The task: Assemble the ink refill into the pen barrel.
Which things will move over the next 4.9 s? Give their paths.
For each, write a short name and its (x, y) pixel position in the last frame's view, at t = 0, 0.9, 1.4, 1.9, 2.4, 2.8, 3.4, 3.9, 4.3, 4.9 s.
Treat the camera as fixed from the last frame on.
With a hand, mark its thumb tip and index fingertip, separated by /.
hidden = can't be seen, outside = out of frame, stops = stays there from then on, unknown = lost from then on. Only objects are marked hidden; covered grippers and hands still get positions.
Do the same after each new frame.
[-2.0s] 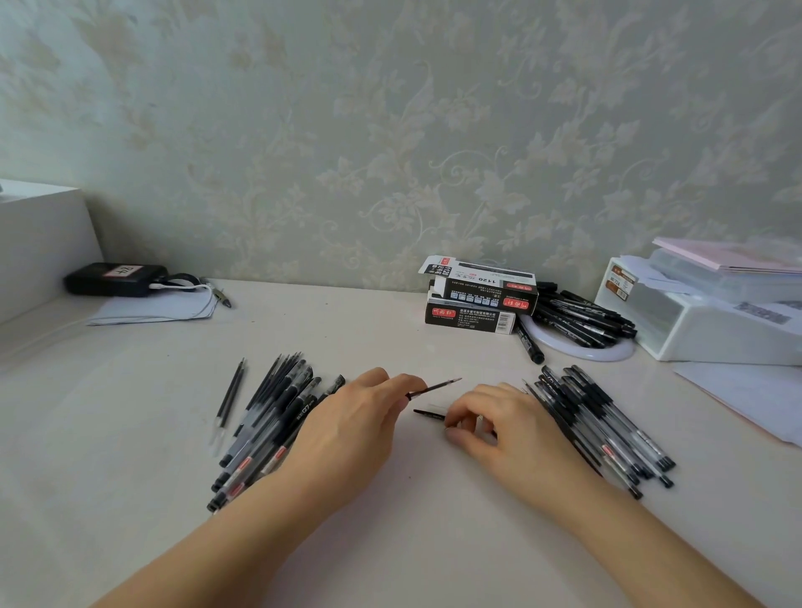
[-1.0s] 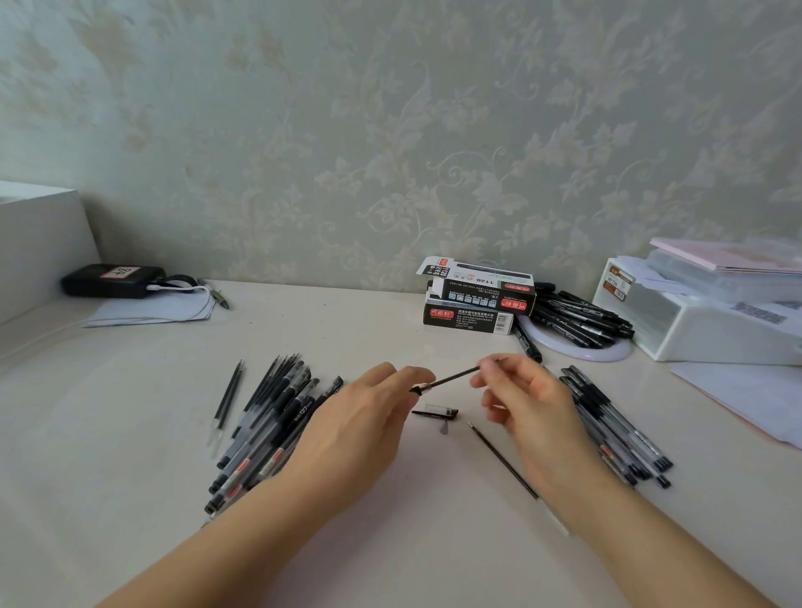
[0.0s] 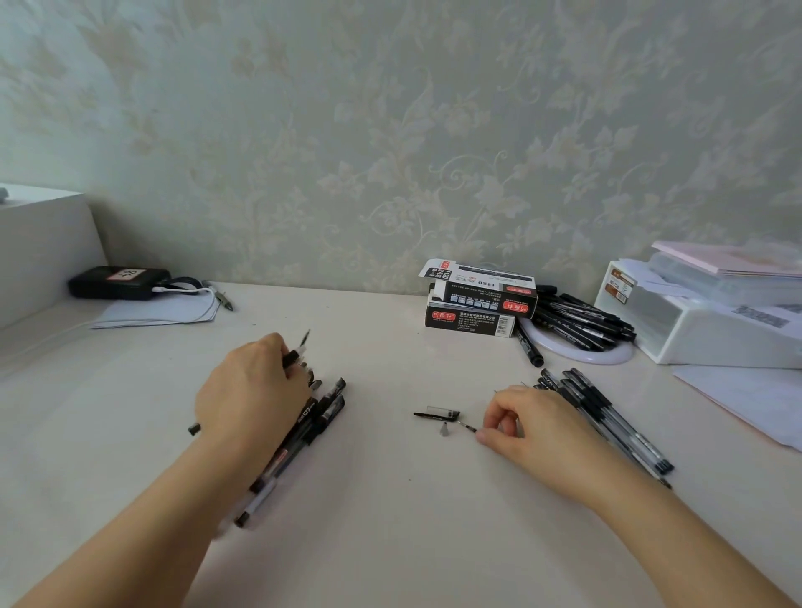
clear pen barrel with black grip: (289, 360) (410, 422) (411, 418) (407, 416) (397, 406) (398, 402) (407, 411) (413, 407) stops
black ink refill: (474, 430) (503, 378) (487, 381) (448, 394) (421, 394) (426, 389) hidden hidden hidden hidden
silver pen tip cone: (444, 429) (444, 429) (444, 429) (444, 429) (443, 426) (454, 397) (433, 404) (435, 405) hidden hidden
left hand: (283, 363)/(281, 367) (437, 411)/(435, 426) (439, 411)/(442, 422) (437, 407)/(437, 420) (415, 398)/(421, 396) (415, 397)/(420, 394) (427, 411)/(437, 403) (424, 407)/(431, 405) (428, 408)/(436, 404) (432, 413)/(442, 408)
right hand: (474, 429)/(486, 433) (528, 341)/(517, 355) (524, 350)/(509, 361) (463, 374)/(456, 388) (431, 436)/(442, 428) (454, 389)/(457, 392) (437, 403)/(439, 396) (436, 405)/(434, 406) (435, 393)/(436, 408) (440, 390)/(447, 426)

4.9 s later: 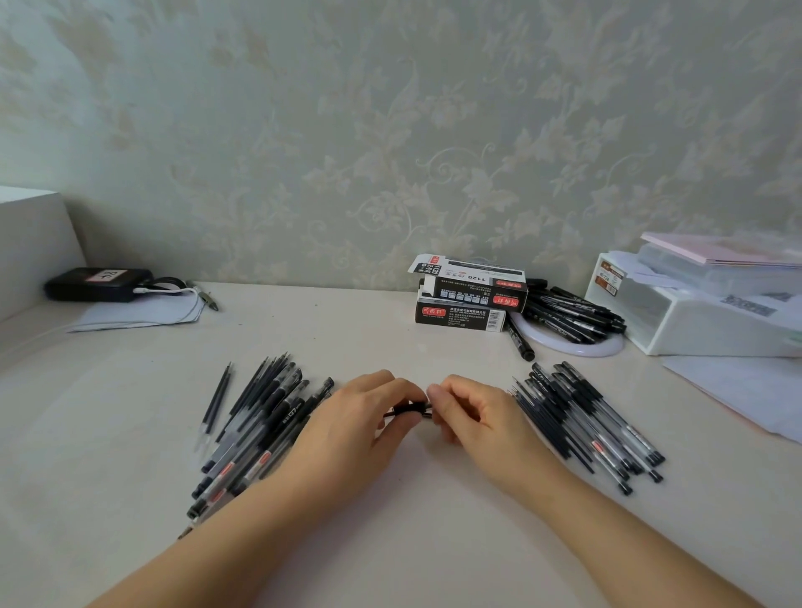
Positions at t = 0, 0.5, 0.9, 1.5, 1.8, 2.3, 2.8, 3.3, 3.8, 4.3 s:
clear pen barrel with black grip: (405, 407) (404, 408) (379, 392) (392, 403) (395, 406) (396, 406) (397, 406) (418, 379) (542, 337) (600, 458)
clear pen cap with black clip: (426, 416) (426, 416) (426, 416) (433, 395) (433, 400) (434, 401) (434, 403) (450, 361) (532, 317) hidden
left hand: (421, 411)/(432, 405) (419, 408)/(427, 407) (394, 391)/(398, 388) (406, 404)/(412, 400) (411, 407)/(413, 406) (412, 406)/(416, 406) (412, 407)/(418, 408) (412, 387)/(432, 365) (380, 395)/(387, 377) (341, 390)/(333, 387)
right hand: (429, 387)/(437, 423) (428, 392)/(439, 422) (427, 404)/(430, 394) (431, 399)/(424, 394) (426, 405)/(419, 397) (424, 408)/(418, 397) (426, 410)/(417, 401) (423, 382)/(421, 376) (542, 341)/(541, 344) (581, 380)/(581, 392)

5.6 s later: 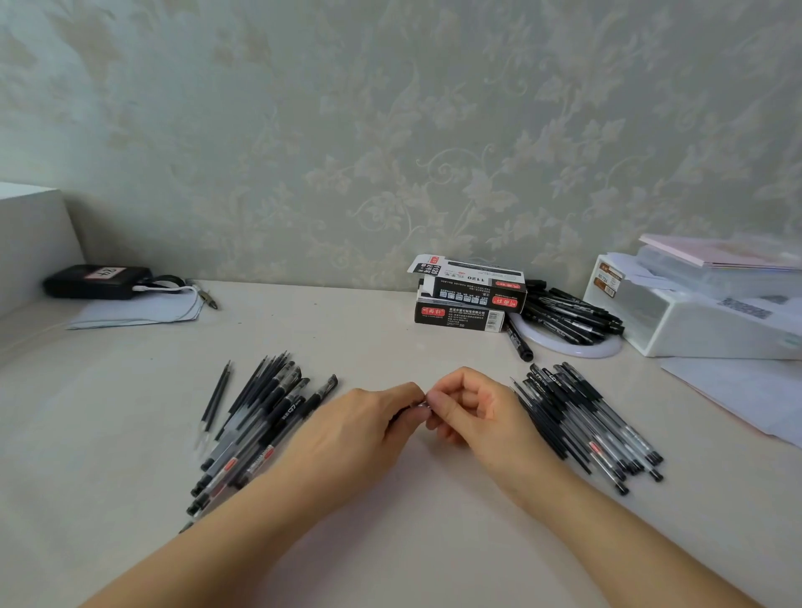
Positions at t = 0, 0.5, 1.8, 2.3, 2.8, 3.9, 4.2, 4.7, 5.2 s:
clear pen barrel with black grip: (400, 412) (396, 409) (412, 403) (409, 402) (412, 404) (415, 395) (391, 392) (387, 382) (336, 357)
silver pen tip cone: hidden hidden (426, 403) (432, 402) (427, 404) (435, 417) stops
thin ink refill: hidden hidden hidden hidden hidden (433, 387) (455, 370) (442, 380) (365, 333)
left hand: (428, 406)/(416, 415) (436, 406)/(423, 396) (414, 400)/(419, 402) (414, 400)/(419, 404) (414, 402)/(420, 407) (409, 398)/(445, 373) (405, 390)/(414, 373) (412, 381)/(402, 385) (343, 357)/(339, 365)
right hand: (428, 396)/(427, 404) (430, 391)/(430, 395) (427, 410)/(424, 401) (424, 407)/(426, 387) (426, 398)/(426, 406) (435, 388)/(429, 389) (506, 352)/(496, 362) (474, 360)/(465, 370) (466, 369)/(480, 375)

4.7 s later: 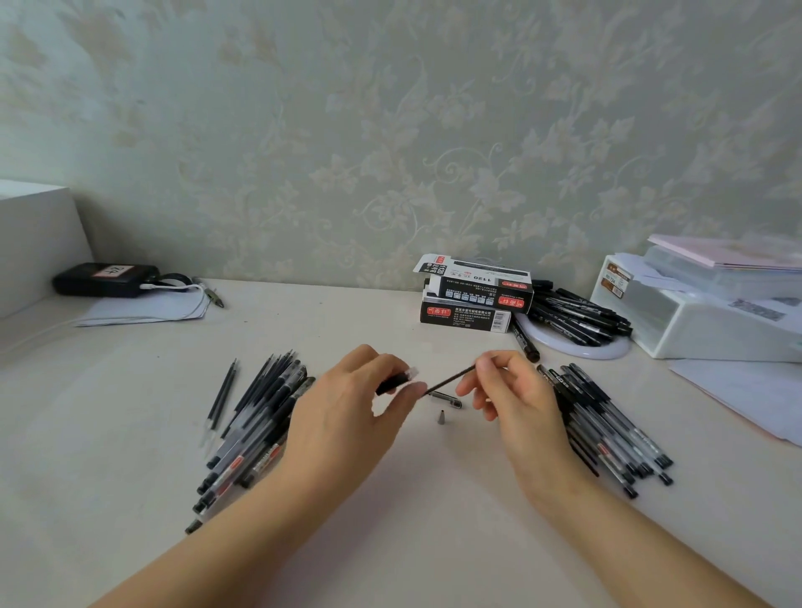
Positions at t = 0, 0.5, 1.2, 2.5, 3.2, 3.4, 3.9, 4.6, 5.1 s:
clear pen barrel with black grip: (393, 381) (342, 356) (306, 355) (401, 400) (402, 400) (396, 396) (393, 402) (402, 407) (407, 402)
silver pen tip cone: (441, 417) (441, 417) (441, 417) (441, 417) (441, 417) (442, 411) (445, 396) (427, 399) hidden
thin ink refill: (449, 380) (371, 332) hidden hidden hidden hidden hidden hidden hidden
black ink refill: hidden hidden (491, 395) (481, 368) (460, 373) (433, 382) (418, 394) hidden hidden
left hand: (419, 381)/(408, 385) (349, 356)/(345, 364) (309, 347)/(302, 365) (422, 399)/(423, 401) (423, 397)/(429, 401) (418, 392)/(427, 393) (413, 397)/(418, 398) (416, 405)/(434, 406) (419, 405)/(429, 397)
right hand: (480, 360)/(472, 370) (473, 369)/(487, 376) (498, 388)/(510, 384) (510, 350)/(496, 357) (477, 359)/(470, 366) (425, 406)/(428, 387) (445, 401)/(448, 402) (430, 399)/(429, 401) (427, 386)/(427, 403)

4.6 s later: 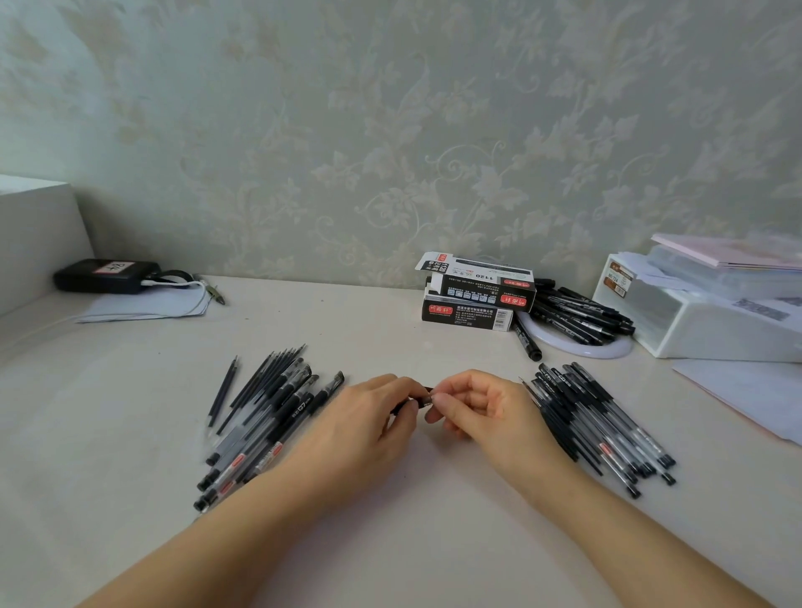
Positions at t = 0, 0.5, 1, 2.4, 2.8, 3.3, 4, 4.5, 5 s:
clear pen barrel with black grip: (403, 405) (409, 400) (411, 403) (388, 395) (396, 401) (408, 407) (409, 400) (464, 396) (603, 459)
clear pen cap with black clip: hidden hidden hidden (440, 403) (441, 401) (435, 407) (445, 400) (494, 335) (559, 371)
left hand: (418, 403)/(436, 404) (421, 403)/(431, 395) (424, 407)/(433, 398) (402, 389)/(407, 390) (411, 404)/(417, 396) (416, 404)/(417, 408) (418, 399)/(417, 402) (440, 402)/(459, 376) (371, 386)/(385, 384)
right hand: (432, 397)/(431, 399) (429, 384)/(429, 402) (431, 382)/(426, 411) (434, 407)/(430, 398) (430, 405)/(422, 403) (429, 412)/(422, 407) (429, 405)/(420, 401) (478, 352)/(466, 358) (575, 373)/(570, 381)

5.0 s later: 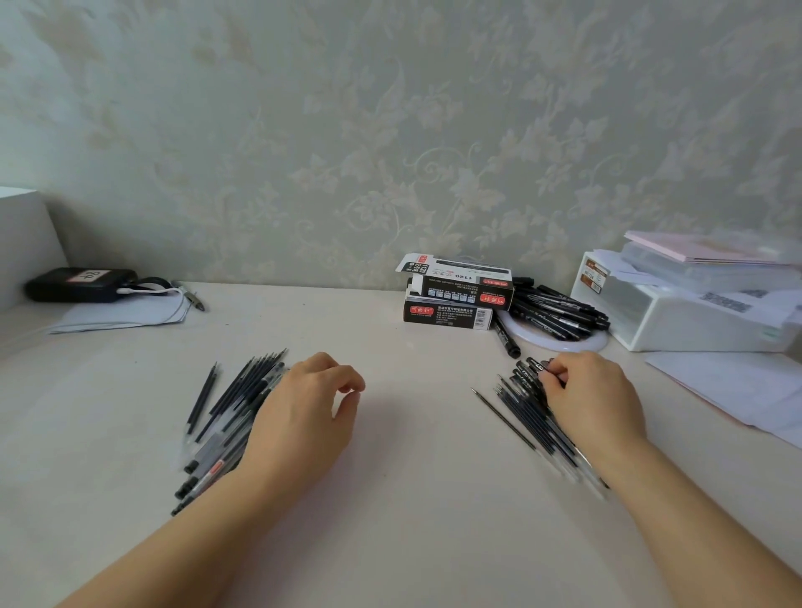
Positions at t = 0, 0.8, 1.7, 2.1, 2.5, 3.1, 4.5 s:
clear pen barrel with black grip: hidden (332, 395) (391, 406) (394, 408) (375, 387) (392, 399) (395, 396)
clear pen cap with black clip: hidden (340, 389) (411, 403) (404, 407) (407, 397) hidden (419, 408)
left hand: (351, 388)/(365, 386) (337, 383)/(322, 382) (398, 406)/(391, 413) (404, 409)/(398, 404) (394, 394)/(375, 383) (400, 399)/(399, 392) (399, 396)/(398, 400)
right hand: (551, 369)/(547, 377) (402, 421)/(393, 413) (401, 411)/(397, 395) (408, 407)/(399, 412) (418, 400)/(414, 403) (413, 393)/(412, 405) (415, 388)/(415, 388)

